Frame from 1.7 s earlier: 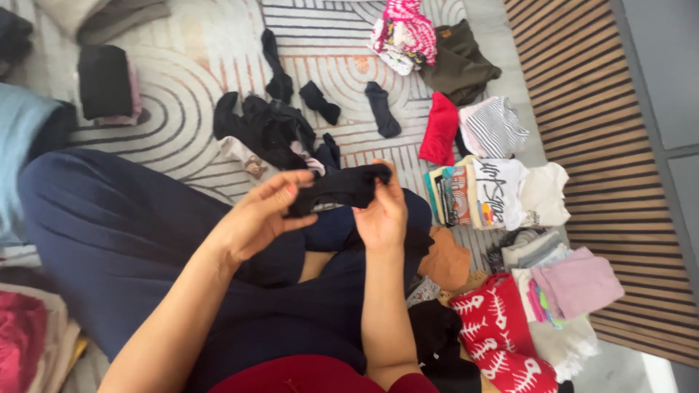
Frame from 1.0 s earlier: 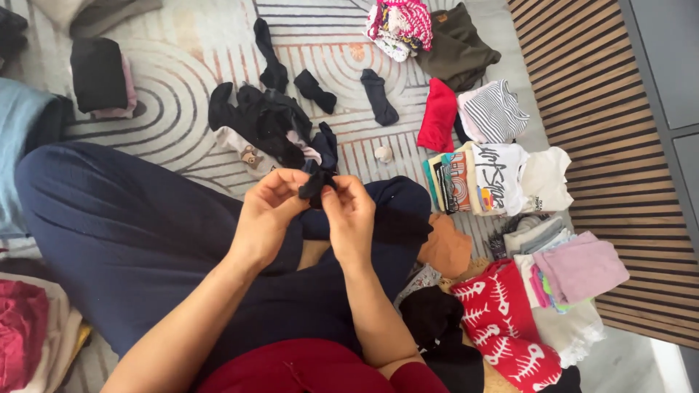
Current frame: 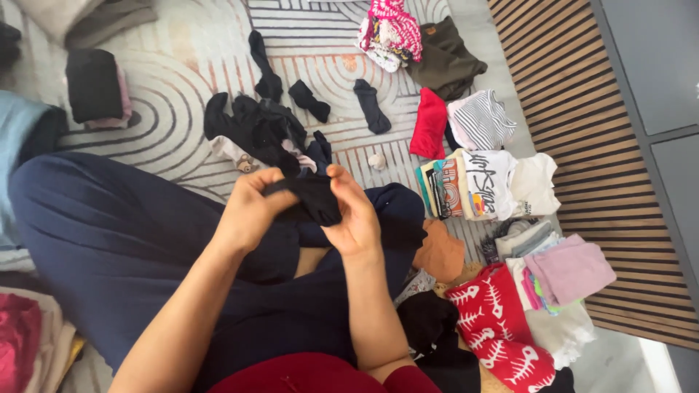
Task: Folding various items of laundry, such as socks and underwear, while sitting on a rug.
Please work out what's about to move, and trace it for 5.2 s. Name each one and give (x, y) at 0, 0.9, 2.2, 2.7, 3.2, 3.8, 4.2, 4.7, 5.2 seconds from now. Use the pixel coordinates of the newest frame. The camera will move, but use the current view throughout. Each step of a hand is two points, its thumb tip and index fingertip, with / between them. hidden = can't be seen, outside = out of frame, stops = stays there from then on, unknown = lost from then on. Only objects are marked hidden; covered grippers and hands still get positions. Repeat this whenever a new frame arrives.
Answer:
black sock: (310, 196) (305, 200) (317, 192) (296, 197) (274, 203) (314, 237) (380, 235) (382, 225) (372, 232)
black sock: (400, 231) (400, 231) (400, 231) (400, 231) (400, 231) (400, 231) (395, 227) (391, 222) (387, 218)
left hand: (301, 203)/(295, 197) (280, 210)/(305, 184) (280, 194)/(287, 192) (273, 176)/(292, 177) (261, 182)/(282, 187) (291, 196)/(298, 207) (354, 224)/(347, 224) (345, 227)/(350, 220) (326, 251)/(340, 242)
right hand: (335, 184)/(335, 168) (335, 198)/(329, 176) (383, 189)/(384, 194) (416, 223)/(435, 201) (290, 215)/(278, 213) (360, 258)/(360, 249) (427, 236)/(428, 232) (428, 245)/(429, 241) (423, 265)/(416, 255)

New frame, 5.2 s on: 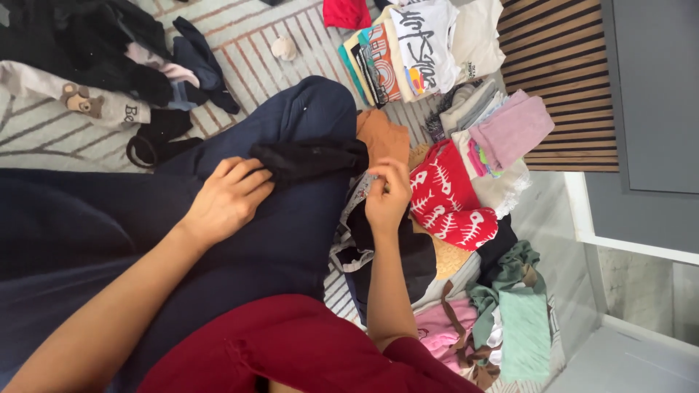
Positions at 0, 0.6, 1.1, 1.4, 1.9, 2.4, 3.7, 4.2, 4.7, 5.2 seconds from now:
black sock: (308, 159) (305, 171) (256, 175) (257, 189) (227, 203) (133, 115) outside stops
black sock: (315, 159) (304, 174) (236, 197) (238, 210) (207, 219) (107, 116) outside stops
black sock: outside outside outside outside outside outside outside (136, 49) (211, 129) (226, 137)
left hand: (255, 197)/(270, 181) (289, 216)/(295, 202) (253, 210)/(237, 194) (224, 193)/(215, 205) (171, 167)/(175, 181) (22, 87)/(39, 100) outside (128, 74)/(130, 71) (210, 166)/(197, 155) (199, 171)/(198, 158)
right hand: (378, 180)/(369, 171) (305, 198)/(307, 199) (279, 200)/(270, 199) (281, 186)/(270, 191) (237, 164)/(224, 170) (206, 121)/(173, 118) outside (169, 70)/(167, 80) (238, 109)/(241, 109) (220, 129)/(234, 109)

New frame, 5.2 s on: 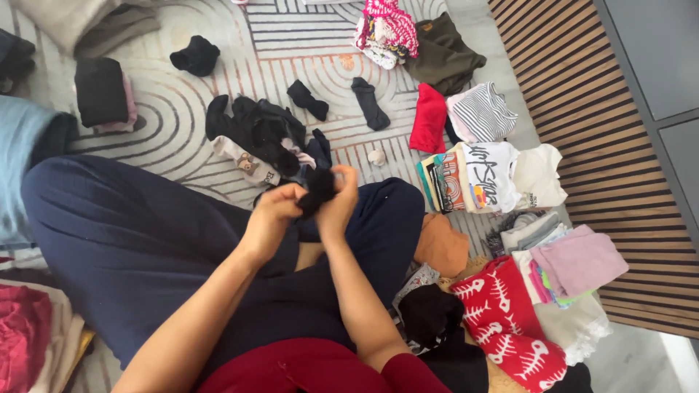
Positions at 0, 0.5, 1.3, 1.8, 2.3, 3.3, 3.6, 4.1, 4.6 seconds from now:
black sock: (318, 191) (297, 199) (302, 180) (338, 196) (390, 237) stops
black sock: (308, 99) (308, 99) (308, 99) (308, 99) (308, 99) (297, 114) (284, 143) (294, 170) (299, 194)
left hand: (295, 206)/(298, 196) (281, 187)/(283, 177) (234, 165)/(243, 174) (275, 170)/(279, 173) (330, 220)/(319, 195) (272, 150)/(269, 144) (257, 136)/(254, 112) (288, 178)/(280, 121) (288, 210)/(292, 186)
right hand: (316, 184)/(330, 172) (313, 200)/(314, 184) (393, 169)/(390, 170) (440, 197)/(431, 208) (469, 243)/(459, 237) (297, 112)/(297, 110) (308, 134)/(300, 132) (312, 189)/(310, 176) (311, 196)/(312, 189)

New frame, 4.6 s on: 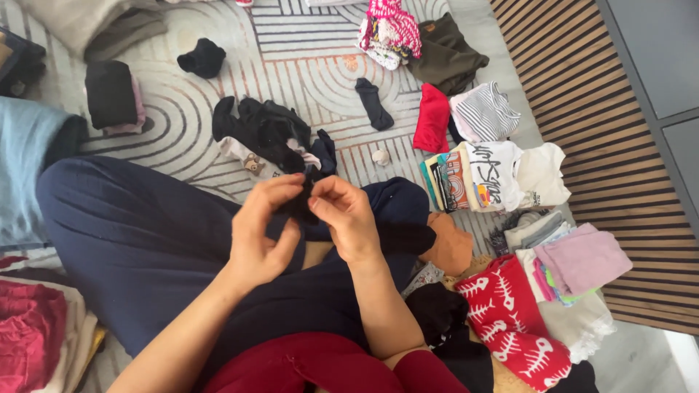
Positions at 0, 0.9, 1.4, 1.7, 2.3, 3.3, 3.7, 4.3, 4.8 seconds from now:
black sock: (303, 199) (302, 207) (310, 197) (291, 211) (302, 217) (280, 186) (294, 185) (321, 198) (404, 237)
left hand: (292, 214)/(296, 190) (302, 223)/(300, 197) (308, 210)/(297, 177) (280, 191)/(273, 172) (280, 207)/(307, 202) (274, 159)/(289, 166) (295, 171)/(310, 180) (311, 166)/(327, 173) (366, 235)/(366, 233)
right hand: (314, 200)/(315, 194) (319, 198)/(325, 170) (315, 198)/(328, 178) (308, 232)/(302, 192) (320, 184)/(297, 175) (428, 204)/(467, 180) (286, 255)/(291, 238) (359, 208)/(345, 197) (447, 252)/(450, 241)

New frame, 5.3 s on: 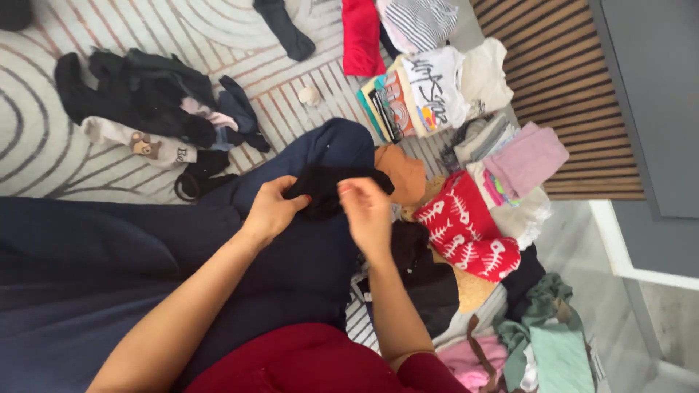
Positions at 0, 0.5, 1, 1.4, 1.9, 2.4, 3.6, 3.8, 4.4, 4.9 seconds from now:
black sock: (333, 190) (166, 242) (122, 274) (134, 279) (110, 251) (28, 100) outside stops
black sock: (330, 183) (179, 232) (137, 265) (143, 274) (120, 247) (41, 104) outside stops
black sock: hidden hidden hidden hidden hidden hidden (156, 118) (157, 139) (175, 193) (214, 178)
left hand: (308, 199)/(303, 192) (240, 209)/(234, 197) (176, 225)/(188, 205) (203, 222)/(218, 225) (180, 203)/(178, 193) (67, 77)/(83, 77) (132, 141)/(122, 119) (120, 157)/(117, 142) (88, 219)/(77, 205) (175, 210)/(183, 198)
right hand: (346, 188)/(343, 185) (251, 191)/(250, 192) (229, 197)/(212, 194) (231, 188)/(220, 195) (217, 180)/(206, 183) (186, 148)/(167, 127) (183, 116)/(177, 111) (217, 125)/(207, 113) (277, 166)/(254, 151) (260, 143)/(275, 133)

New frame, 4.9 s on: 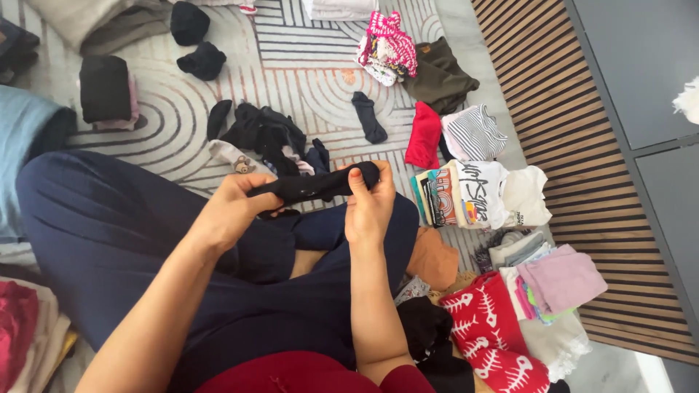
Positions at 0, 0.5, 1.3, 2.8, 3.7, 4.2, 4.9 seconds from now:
black sock: (315, 186) hidden hidden (308, 183) (315, 207) (319, 174) (321, 176)
left hand: (280, 201)/(287, 196) (287, 180)/(298, 174) (289, 178)/(295, 185) (298, 188)/(293, 185) (296, 226)/(317, 206) (275, 167)/(281, 163) (230, 149)/(263, 149)
right hand: (354, 169)/(364, 167) (265, 179)/(280, 185) (290, 133)/(296, 147) (319, 183)/(331, 167) (306, 155)/(290, 165) (385, 161)/(373, 155) (414, 174)/(406, 174)

